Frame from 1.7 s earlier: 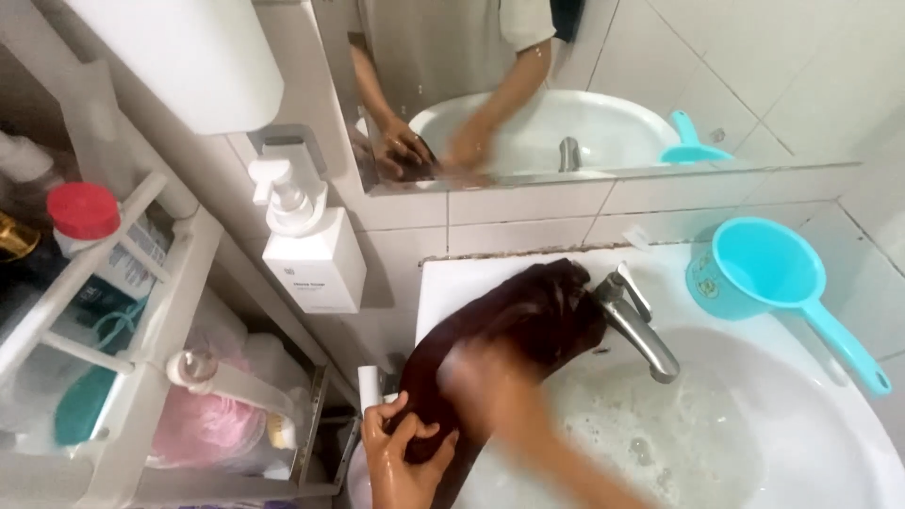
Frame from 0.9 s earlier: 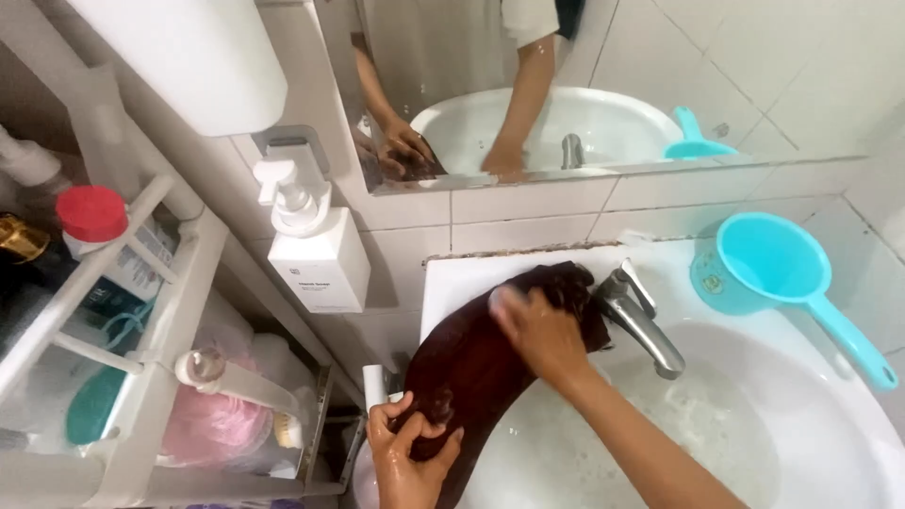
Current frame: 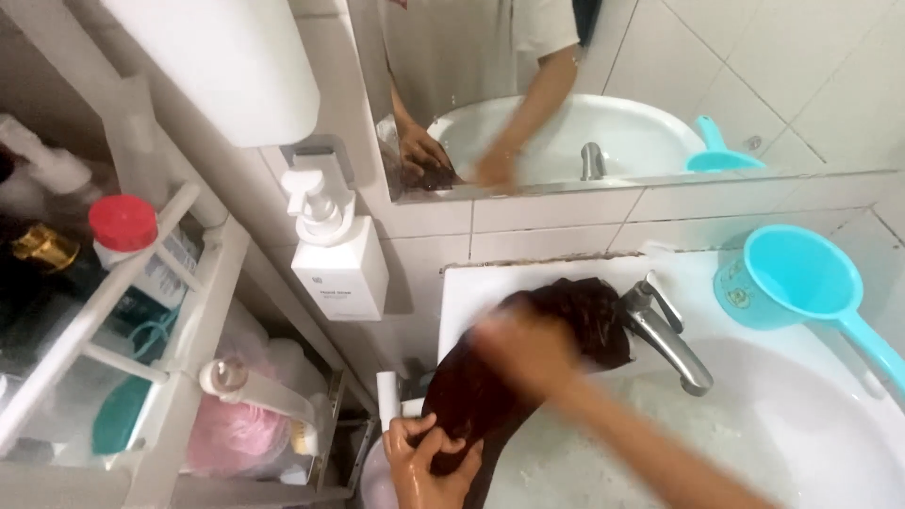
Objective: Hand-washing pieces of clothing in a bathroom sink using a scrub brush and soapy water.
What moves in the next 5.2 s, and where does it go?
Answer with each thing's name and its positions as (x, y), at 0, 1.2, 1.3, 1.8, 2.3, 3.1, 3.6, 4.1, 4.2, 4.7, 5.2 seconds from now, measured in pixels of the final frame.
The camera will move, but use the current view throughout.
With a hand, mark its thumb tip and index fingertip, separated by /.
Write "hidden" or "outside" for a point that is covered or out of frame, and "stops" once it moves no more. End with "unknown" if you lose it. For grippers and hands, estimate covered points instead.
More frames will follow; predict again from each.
dark maroon garment: (495, 370) (507, 359) (487, 359) (483, 378) (486, 374) (495, 368) (515, 349) (512, 361) (519, 362) (521, 389) (670, 267)
white and grey scrub brush: (488, 336) (457, 402) (490, 363) (519, 326) (499, 340) (550, 277) (430, 415) (585, 402) (585, 422) (607, 417) (891, 258)
left hand: (476, 456)/(455, 452) (469, 474)/(424, 393) (470, 477)/(428, 393) (468, 476)/(427, 399) (478, 470)/(436, 392) (474, 461)/(431, 390) (472, 466)/(430, 394) (465, 378)/(441, 364) (472, 343)/(450, 332) (498, 348)/(469, 348) (606, 212)/(567, 192)
right hand: (508, 307)/(519, 307) (497, 364)/(497, 354) (488, 378)/(482, 360) (532, 307)/(542, 305) (532, 292)/(540, 297) (522, 277)/(531, 289) (508, 305)/(516, 302) (542, 400)/(574, 384) (554, 417)/(566, 425) (573, 397)/(580, 386) (815, 266)/(827, 207)

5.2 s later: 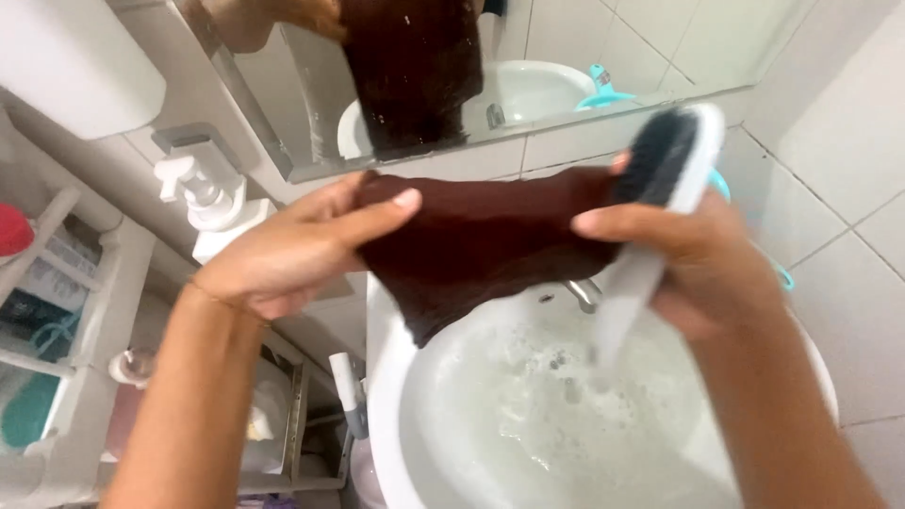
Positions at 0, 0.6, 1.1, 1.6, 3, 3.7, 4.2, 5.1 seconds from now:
dark maroon garment: (488, 240) (522, 428) (524, 443) (512, 410) (426, 342) (438, 337) (423, 339) (408, 311)
white and grey scrub brush: (658, 205) (574, 386) (562, 394) (668, 390) (558, 380) (530, 371) (520, 301) (438, 279)
left hand: (412, 197)/(400, 180) (505, 397)/(498, 384) (508, 417)/(482, 407) (418, 353)/(425, 363) (304, 438)/(301, 440) (431, 302)/(381, 292) (388, 283)/(373, 285) (415, 391)/(367, 296)
right hand: (594, 223)/(615, 165) (566, 416)/(575, 368) (561, 423)/(573, 378) (623, 394)/(634, 344) (527, 404)/(542, 353) (492, 382)/(520, 360) (485, 317)/(502, 284) (442, 261)/(444, 244)

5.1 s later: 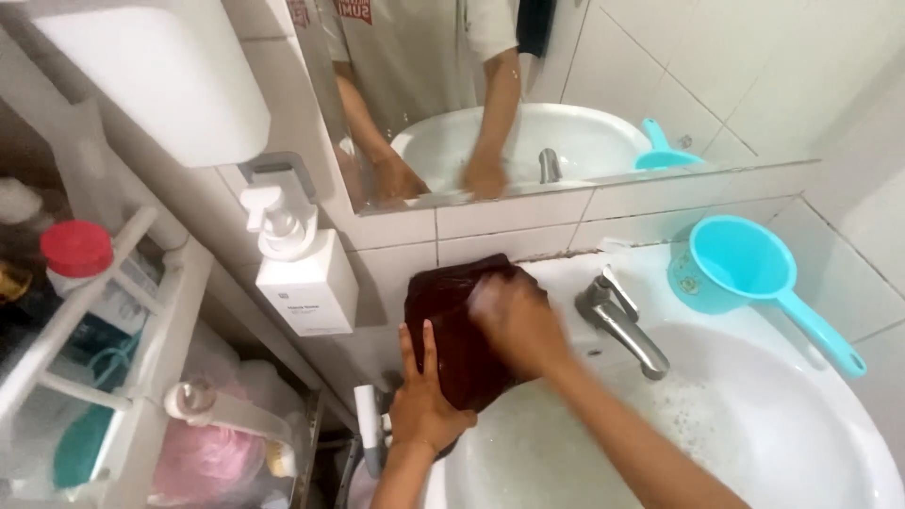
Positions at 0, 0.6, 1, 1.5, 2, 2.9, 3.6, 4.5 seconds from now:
dark maroon garment: (464, 336) (477, 329) (484, 318) (474, 327) (477, 326) (473, 345) (492, 362) (506, 393)
white and grey scrub brush: (492, 304) (522, 268) (433, 350) (531, 269) (499, 365) (536, 356) (719, 416) (719, 416)
left hand: (467, 421)/(422, 317) (470, 415)/(407, 317) (471, 419)/(400, 324) (468, 412)/(397, 331) (468, 433)/(398, 335) (438, 349)/(409, 347) (612, 418)/(610, 403) (442, 458)/(442, 388)
right hand: (500, 287)/(501, 269) (497, 294)/(498, 288) (482, 291)/(483, 290) (504, 288)/(501, 279) (483, 379)/(484, 356) (522, 363)/(522, 334) (659, 397)/(647, 397) (673, 499)/(668, 477)

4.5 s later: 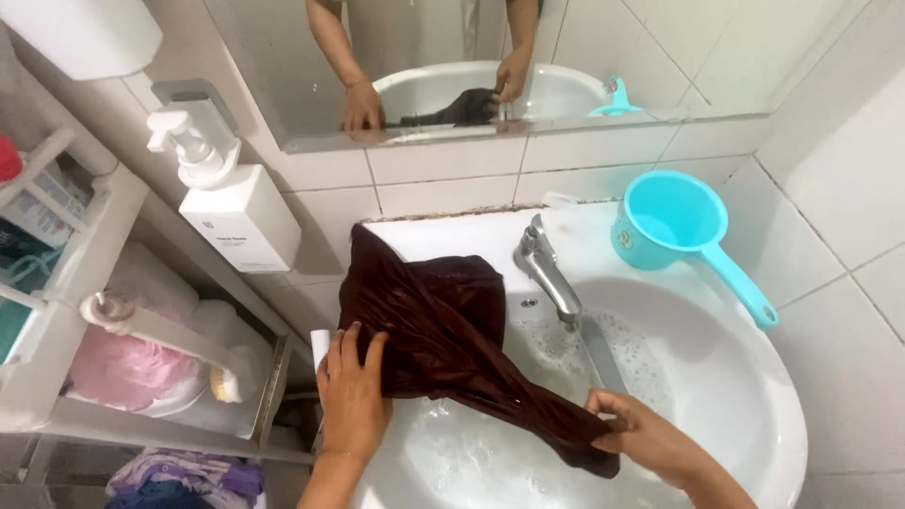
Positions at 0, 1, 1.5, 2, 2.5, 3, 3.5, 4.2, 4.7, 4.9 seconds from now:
dark maroon garment: (445, 339) (512, 426) (518, 392) (526, 348) (551, 279) (576, 401) (637, 337) (573, 348) (538, 415) (537, 401)
left hand: (379, 391)/(382, 328) (466, 359)/(452, 351) (528, 325)/(529, 333) (440, 193)/(442, 209) (354, 80)/(362, 103) (624, 329)/(640, 313) (542, 383)/(542, 366) (471, 264)/(461, 266) (468, 388)/(476, 354) (483, 352)/(479, 347)
right hand: (594, 447)/(592, 427) (514, 402)/(511, 363) (515, 375)/(535, 314) (632, 402)/(650, 383) (774, 275)/(775, 297) (579, 378)/(602, 312) (767, 215)/(728, 222) (705, 333)/(733, 306) (566, 384)/(564, 392) (579, 373)/(579, 368)

